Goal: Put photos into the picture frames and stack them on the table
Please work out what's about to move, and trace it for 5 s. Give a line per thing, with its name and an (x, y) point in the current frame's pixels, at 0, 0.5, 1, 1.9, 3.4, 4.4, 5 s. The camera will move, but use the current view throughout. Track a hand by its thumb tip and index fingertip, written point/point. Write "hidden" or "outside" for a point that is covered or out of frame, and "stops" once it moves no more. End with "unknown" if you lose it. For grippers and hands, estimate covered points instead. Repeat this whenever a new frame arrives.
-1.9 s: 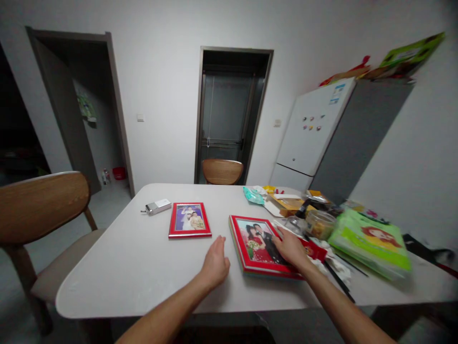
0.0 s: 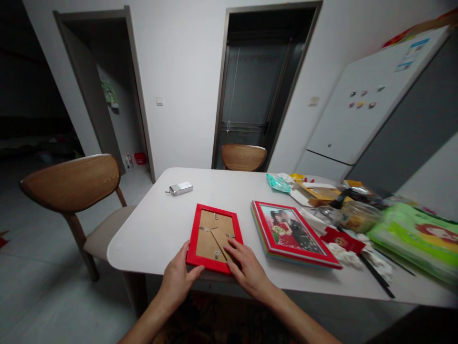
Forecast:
red picture frame: (215, 238) (216, 242) (220, 243) (218, 242) (222, 242) (227, 241) (218, 243)
brown frame backing board: (215, 237) (215, 241) (218, 243) (217, 239) (218, 238) (195, 251) (160, 240)
left hand: (199, 263)/(193, 240) (202, 272)/(199, 252) (209, 278)/(207, 266) (207, 279)/(205, 266) (209, 264)/(207, 242) (181, 245)/(181, 243) (144, 240)/(143, 234)
right hand: (230, 261)/(224, 247) (230, 259)/(224, 248) (234, 234)/(232, 234) (205, 236)/(203, 235) (229, 251)/(224, 237) (223, 247)/(218, 241) (225, 250)/(227, 250)

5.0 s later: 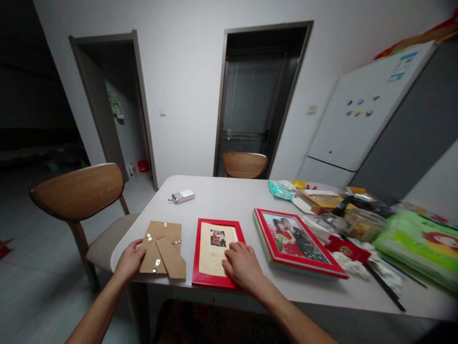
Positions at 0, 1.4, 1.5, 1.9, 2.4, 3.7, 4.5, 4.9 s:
brown frame backing board: (162, 248) (153, 250) stops
purple wedding photo with cream printed back: (218, 248) (198, 226) (188, 239) (191, 249) (193, 248) (225, 247) (221, 249) (218, 248)
left hand: (148, 249)/(146, 242) (196, 251)/(195, 226) (179, 251)/(177, 230) (175, 264)/(175, 249) (189, 279)/(193, 255) (212, 290)/(215, 278) (218, 291)/(222, 266) (189, 279)/(190, 253)
right hand: (227, 259)/(229, 259) (239, 242)/(240, 229) (243, 246)/(243, 233) (244, 252)/(244, 240) (207, 251)/(205, 241) (237, 236)/(229, 231) (233, 243)/(238, 236) (214, 250)/(213, 240)

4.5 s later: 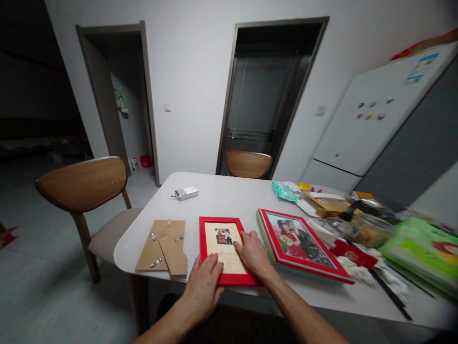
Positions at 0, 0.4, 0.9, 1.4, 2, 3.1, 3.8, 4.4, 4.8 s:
brown frame backing board: (163, 246) (163, 246) (162, 246) (221, 244) (223, 245) (222, 242) (219, 247) (219, 255) (227, 254)
left hand: (222, 287)/(226, 263) (193, 274)/(194, 248) (154, 272)/(153, 254) (213, 265)/(212, 251) (221, 284)/(218, 265) (218, 279)/(216, 264) (214, 288)/(216, 267) (214, 296)/(214, 271) (218, 300)/(221, 276)
right hand: (237, 240)/(241, 234) (218, 247)/(217, 237) (174, 265)/(175, 247) (241, 262)/(236, 249) (238, 259)/(234, 253) (225, 272)/(218, 271) (210, 244)/(206, 245) (218, 228)/(219, 232) (220, 224)/(221, 227)

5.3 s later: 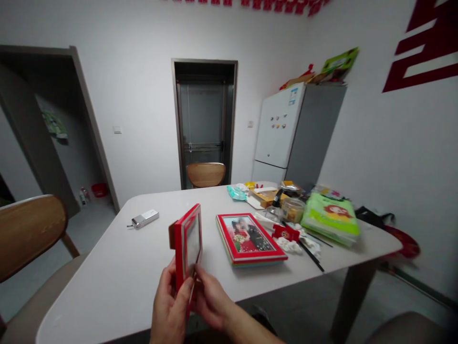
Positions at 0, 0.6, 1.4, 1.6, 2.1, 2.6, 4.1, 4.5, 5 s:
stack of frames topped by a red frame with a couple in red and black: (248, 238) (248, 238) (203, 255) (192, 253) stops
red picture frame: (188, 253) (252, 229) (202, 230) (189, 229) stops
purple wedding photo with cream printed back: (192, 245) (251, 229) (201, 229) (189, 226) stops
crumpled white tissue: (288, 246) (288, 246) (288, 246) (288, 246) (288, 246) (284, 245) (220, 271) (250, 238) (283, 241)
left hand: (188, 276)/(183, 260) (240, 251)/(233, 238) (185, 259)/(183, 239) (173, 258)/(171, 239) (176, 262)/(167, 243) (176, 260)/(166, 244) (172, 264)/(164, 249) (172, 263)/(164, 248) (178, 257)/(166, 240)
right hand: (197, 261)/(188, 268) (261, 225)/(259, 225) (214, 231)/(212, 233) (201, 228)/(199, 230) (228, 239)/(225, 237) (283, 246)/(282, 239) (237, 252)/(231, 257) (252, 236)/(255, 231) (220, 236)/(220, 230)

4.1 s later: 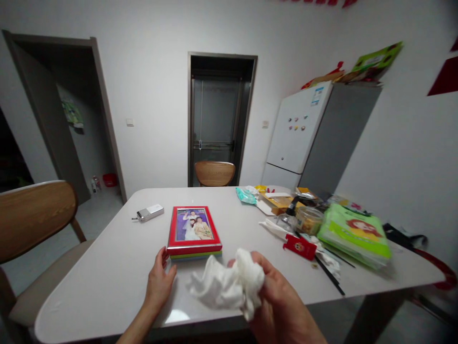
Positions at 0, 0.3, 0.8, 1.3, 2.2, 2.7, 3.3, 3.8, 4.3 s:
stack of frames topped by a red frame with a couple in red and black: (195, 255) (195, 255) (195, 255) (193, 241) (193, 241) (195, 239) (194, 219) stops
red picture frame: (194, 229) (194, 229) (194, 229) (192, 217) (190, 220) (193, 217) (228, 221) (236, 286) (205, 284)
brown frame backing board: hidden hidden hidden hidden hidden hidden hidden (235, 282) (205, 282)
purple wedding photo with cream printed back: (194, 226) (194, 226) (194, 226) (191, 215) (189, 217) (194, 215) (230, 221) hidden hidden
crumpled white tissue: (228, 284) (258, 245) (294, 252) stops
left hand: (173, 264)/(166, 246) (173, 263)/(166, 246) (179, 256)/(168, 238) (180, 243)/(172, 226) (175, 208)/(182, 232) (185, 234)/(182, 227) (213, 242)/(204, 234) (212, 280)/(196, 252) (176, 287)/(172, 262)
right hand: (256, 271)/(246, 273) (263, 245)/(266, 239) (226, 240)/(226, 233) (209, 222)/(207, 227) (206, 205)/(206, 224) (211, 225)/(212, 229) (231, 218)/(230, 211) (215, 336)/(202, 308) (172, 335)/(165, 322)

